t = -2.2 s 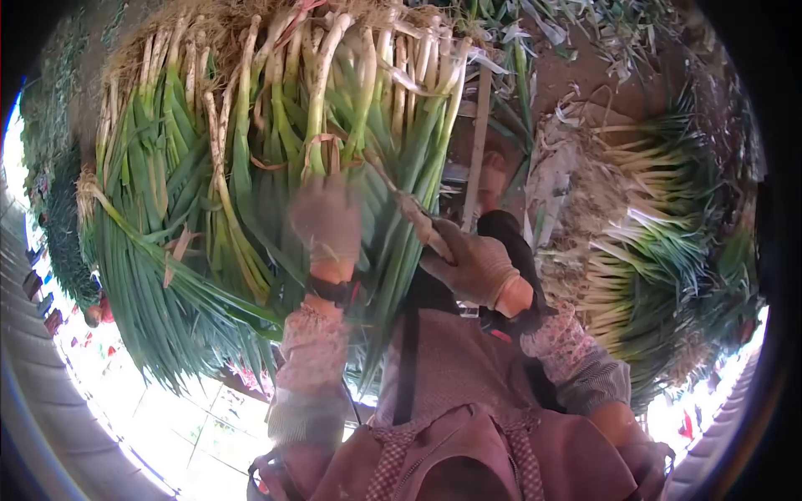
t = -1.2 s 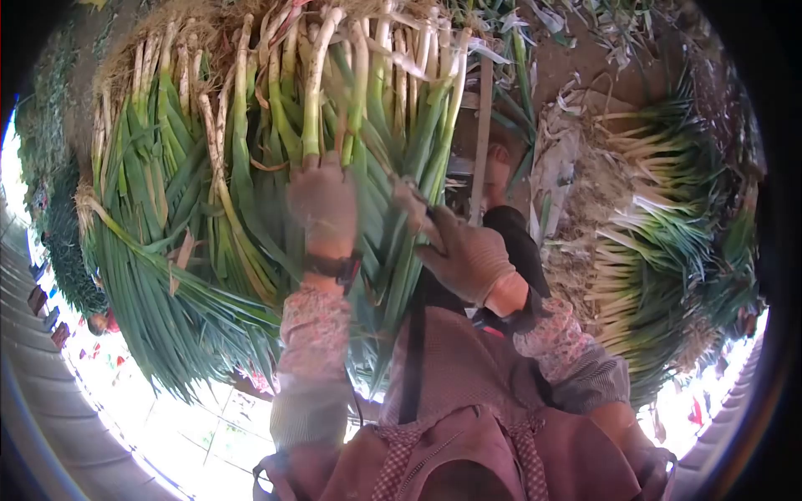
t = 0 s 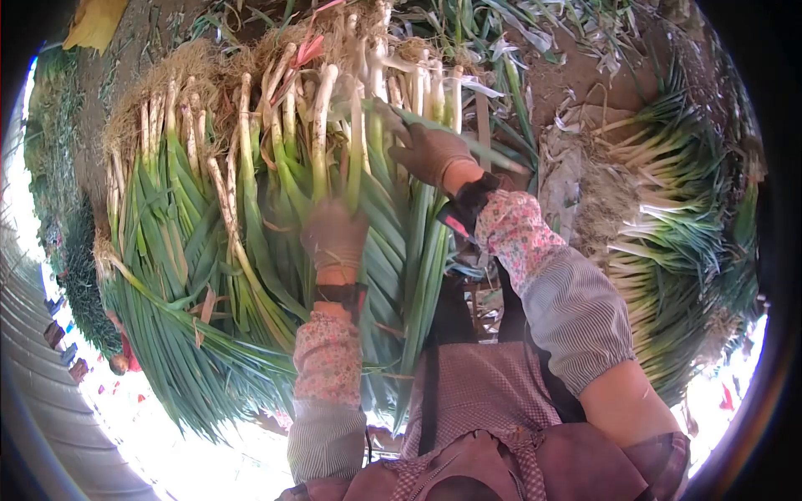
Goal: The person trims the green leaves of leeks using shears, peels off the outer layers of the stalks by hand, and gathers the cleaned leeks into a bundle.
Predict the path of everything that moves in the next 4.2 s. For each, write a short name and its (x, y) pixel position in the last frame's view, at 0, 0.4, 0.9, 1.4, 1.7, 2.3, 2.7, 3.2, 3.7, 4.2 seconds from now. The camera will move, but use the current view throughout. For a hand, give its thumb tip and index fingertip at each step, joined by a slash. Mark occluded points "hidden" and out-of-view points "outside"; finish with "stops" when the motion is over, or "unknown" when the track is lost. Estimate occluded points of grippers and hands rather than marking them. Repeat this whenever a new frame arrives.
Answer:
shears: (391, 121) (385, 136) (403, 223) (427, 236) (412, 215) (381, 132) (435, 165) (477, 155) (462, 171) (463, 201)
pair of leeks: (336, 190) (336, 194) (335, 227) (363, 228) (369, 216) (368, 224) (396, 209) (452, 215) (446, 219) (435, 229)
left hand: (359, 213)/(341, 211) (359, 214)/(341, 212) (325, 245)/(308, 243) (371, 240)/(350, 229) (379, 239)/(362, 223) (378, 242)/(361, 223) (403, 239)/(387, 221) (461, 247)/(448, 230) (446, 239)/(435, 222) (252, 261)/(237, 265)
right hand: (393, 150)/(410, 133) (391, 169)/(413, 157) (426, 265)/(431, 232) (447, 280)/(451, 257) (428, 256)/(433, 223) (395, 174)/(411, 156) (441, 201)/(456, 178) (481, 189)/(491, 173) (480, 198)/(492, 181) (471, 234)/(478, 208)

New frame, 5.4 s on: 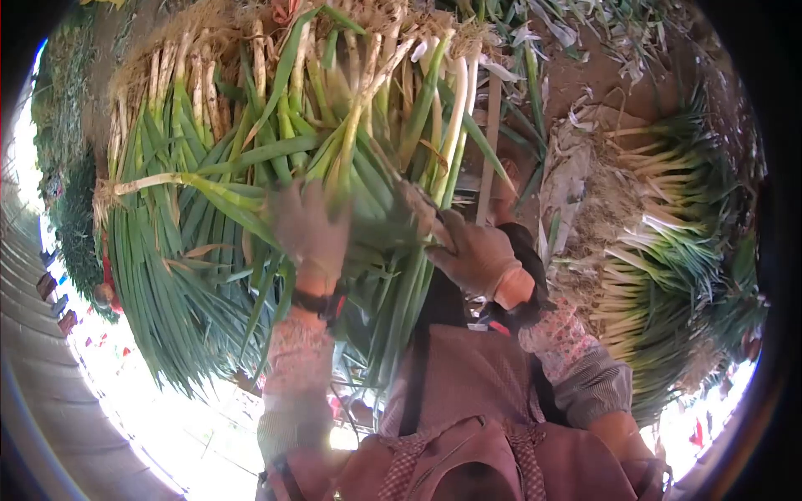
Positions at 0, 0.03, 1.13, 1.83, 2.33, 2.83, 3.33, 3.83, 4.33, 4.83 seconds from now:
shears: (420, 208) (419, 204) (383, 223) (383, 185) (382, 128) (394, 111) (399, 131) (413, 173) (433, 198) (442, 220)
thin leek: (341, 150) (339, 149) (311, 126) (311, 126) (311, 126) (311, 126) (311, 126) (319, 99) (366, 140) (388, 154)
leek with bushy roots: (215, 190) (215, 193) (215, 250) stops
long white leek: hidden hidden (329, 160) (331, 143) (339, 144) (337, 141) (265, 156) (306, 106) (343, 141) (368, 155)
left hand: (343, 204)/(317, 182) (341, 212)/(314, 192) (334, 186)/(318, 176) (340, 172)/(320, 159) (343, 169)/(326, 160) (341, 165)/(332, 168) (276, 169)/(262, 160) (310, 113)/(297, 109) (366, 157)/(341, 156) (391, 168)/(372, 168)
right hand: (434, 254)/(442, 220) (434, 253)/(440, 217) (399, 270)/(409, 233) (390, 224)/(402, 192) (385, 159)/(407, 145) (397, 136)/(418, 131) (409, 159)/(430, 147) (419, 224)/(425, 196) (442, 253)/(451, 216) (448, 264)/(463, 234)

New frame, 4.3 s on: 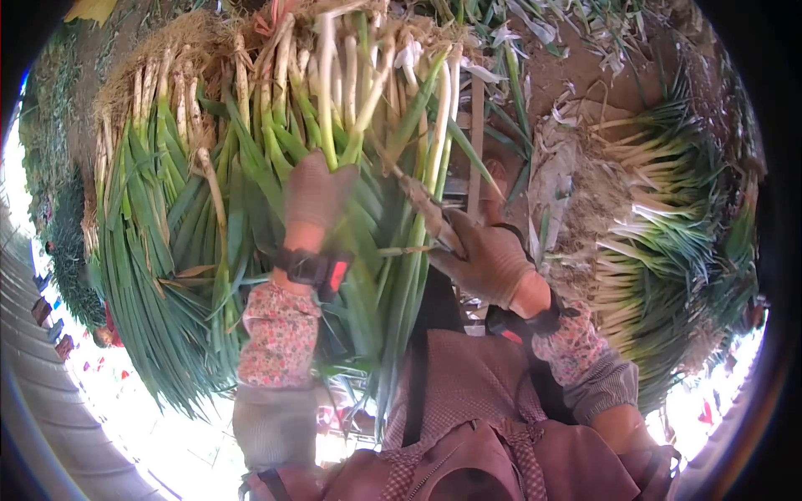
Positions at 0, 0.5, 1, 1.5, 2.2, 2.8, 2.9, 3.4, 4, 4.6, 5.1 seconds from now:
shears: (424, 205) (434, 226) (427, 237) (425, 168) (429, 153) (474, 150) (467, 132) (432, 159) (429, 192) (387, 176) (343, 170)
thin leek: (352, 150) (375, 163) (375, 168) (371, 169) (266, 217) (410, 191) (409, 188) (405, 167) stops
leek with bushy roots: (223, 257) (223, 257) (223, 257) (223, 257) (223, 257) (223, 257) (223, 257) (223, 257) (170, 177) (185, 152) (185, 152)
long white leek: (330, 153) (356, 166) (361, 169) (349, 169) (228, 230) (398, 190) (396, 188) (393, 177) stops
thick leek: hidden hidden hidden hidden hidden hidden hidden hidden hidden (219, 163) (237, 135)
left hand: (353, 167)/(328, 168) (379, 177)/(360, 179) (380, 182)/(366, 179) (374, 188)/(363, 182) (281, 241)/(278, 214) (416, 202)/(397, 192) (416, 203)/(393, 191) (285, 203)/(284, 204) (185, 176)/(176, 176) (224, 187)/(212, 183) (252, 145)/(238, 133)
right hand: (436, 260)/(442, 222) (443, 270)/(455, 240) (436, 281)/(447, 250) (428, 208)/(441, 180) (438, 186)/(448, 166) (478, 182)/(488, 171) (479, 182)/(476, 166) (441, 199)/(446, 182) (445, 238)/(447, 233) (415, 225)/(416, 218) (368, 211)/(349, 182)

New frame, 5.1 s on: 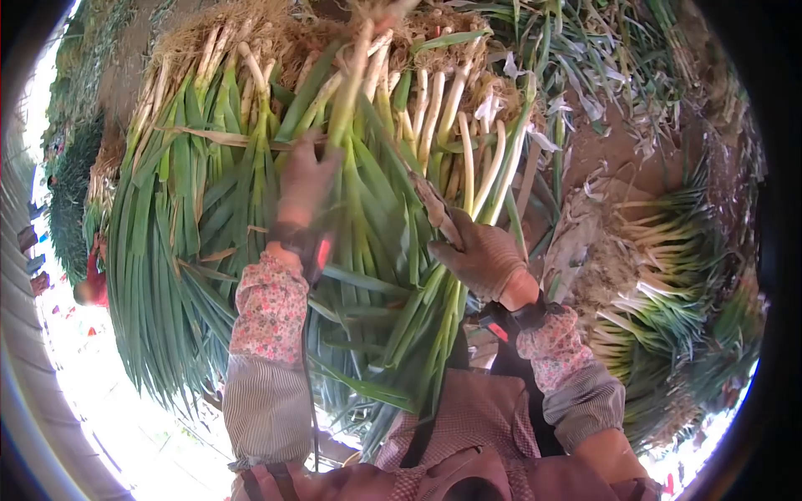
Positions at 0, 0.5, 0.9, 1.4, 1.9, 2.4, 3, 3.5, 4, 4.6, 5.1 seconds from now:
shears: (434, 205) (489, 223) (491, 271) (476, 259) (480, 176) (472, 165) (503, 213) (503, 229) (454, 269) (445, 169) (460, 265)
thick leek: (336, 135) (408, 173) (449, 196) (446, 206) (438, 232) (435, 243) (452, 272) stops
curved leek: hidden hidden hidden hidden hidden hidden (351, 159) (380, 174) (402, 200) stops
left hand: (334, 151)/(318, 132) (401, 196)/(394, 189) (441, 210)/(416, 194) (436, 215)/(415, 202) (427, 242)/(409, 231) (426, 257)/(411, 248) (376, 183)/(351, 176) (398, 215)/(373, 193) (416, 219)/(388, 206) (419, 221)/(390, 206) (410, 223)/(399, 212)
right hand: (447, 250)/(437, 218) (485, 269)/(497, 237) (494, 321)/(502, 288) (481, 299)/(488, 277) (483, 216)/(494, 199) (480, 199)/(488, 181) (507, 249)/(516, 227) (504, 287)/(510, 258) (465, 308)/(476, 279) (453, 205)/(467, 192) (472, 305)/(481, 268)

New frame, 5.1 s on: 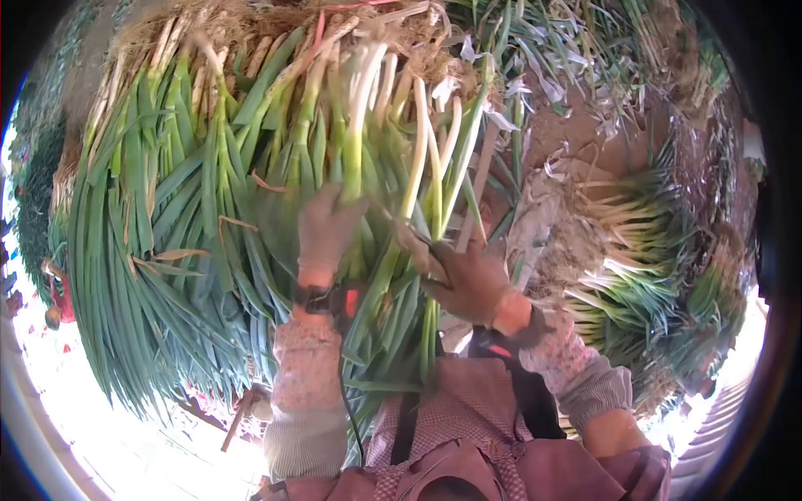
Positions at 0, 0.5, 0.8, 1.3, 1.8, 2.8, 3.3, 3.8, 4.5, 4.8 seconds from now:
shears: (415, 244) (454, 152) (454, 171) (411, 187) (366, 184) (383, 213) (382, 119) (379, 89) (379, 161) (476, 168)
curved leek: (352, 175) (414, 181) (395, 170) stops
large leek: (301, 132) (301, 132) (301, 132) (301, 132) (301, 124) (331, 159) (329, 153) (322, 152) (311, 158) (408, 173)
slender leek: (253, 128) (253, 128) (253, 128) (216, 125) hidden hidden hidden hidden hidden hidden
left hand: (360, 204)/(350, 193) (421, 199)/(404, 190) (337, 136)/(332, 129) (222, 144)/(207, 139) (304, 136)/(284, 134) (349, 180)/(318, 174) (343, 177)/(319, 169) (329, 173)/(318, 171) (323, 176)/(320, 170) (414, 192)/(394, 188)
right hand: (431, 285)/(438, 246) (461, 192)/(466, 176) (458, 208)/(470, 187) (418, 233)/(428, 197) (383, 225)/(395, 193) (401, 253)/(411, 226) (385, 153)/(399, 134) (378, 123)/(399, 108) (389, 191)/(405, 171) (473, 204)/(479, 189)

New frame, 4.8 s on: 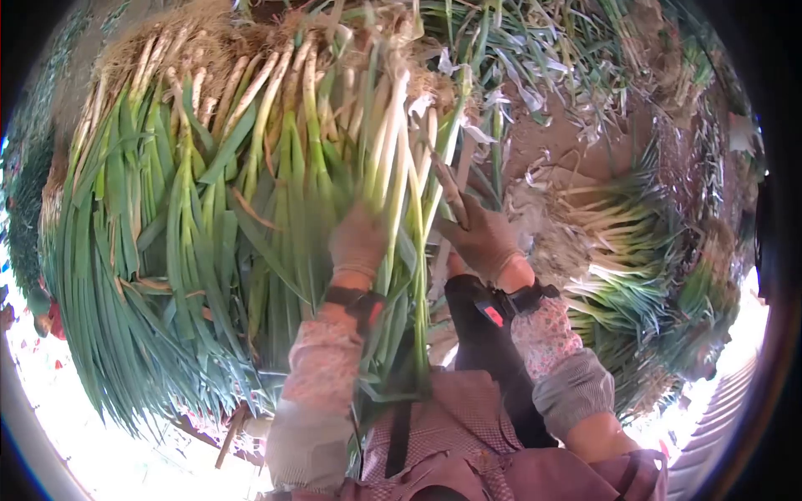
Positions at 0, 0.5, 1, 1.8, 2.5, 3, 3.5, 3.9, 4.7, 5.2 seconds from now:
shears: (447, 185) (417, 174) (391, 214) (371, 170) (369, 116) (448, 135) (419, 170) (410, 203) (423, 220) (419, 119)
large leek: (378, 194) (422, 196) stops
straight leek: (315, 144) (315, 144) (329, 148) (327, 154) (329, 156) (396, 186) (388, 199) stops
broad-leaved leek: hidden hidden hidden (293, 136) (293, 136) (293, 136) (293, 136) (341, 145) (364, 163) (365, 171)
left hand: (387, 211)/(367, 208) (374, 199)/(358, 193) (338, 170)/(318, 164) (351, 177)/(324, 166) (347, 176)/(323, 165) (396, 203)/(376, 193) (359, 184)/(351, 181) (338, 154)/(326, 162) (376, 180)/(351, 177) (377, 188)/(352, 186)
right hand: (445, 222)/(451, 206) (427, 212)/(441, 196) (412, 258)/(421, 228) (382, 203)/(395, 177) (373, 145)/(390, 135) (439, 168)/(455, 159) (425, 205)/(437, 187) (421, 243)/(431, 219) (431, 256)/(442, 225) (418, 155)/(435, 141)

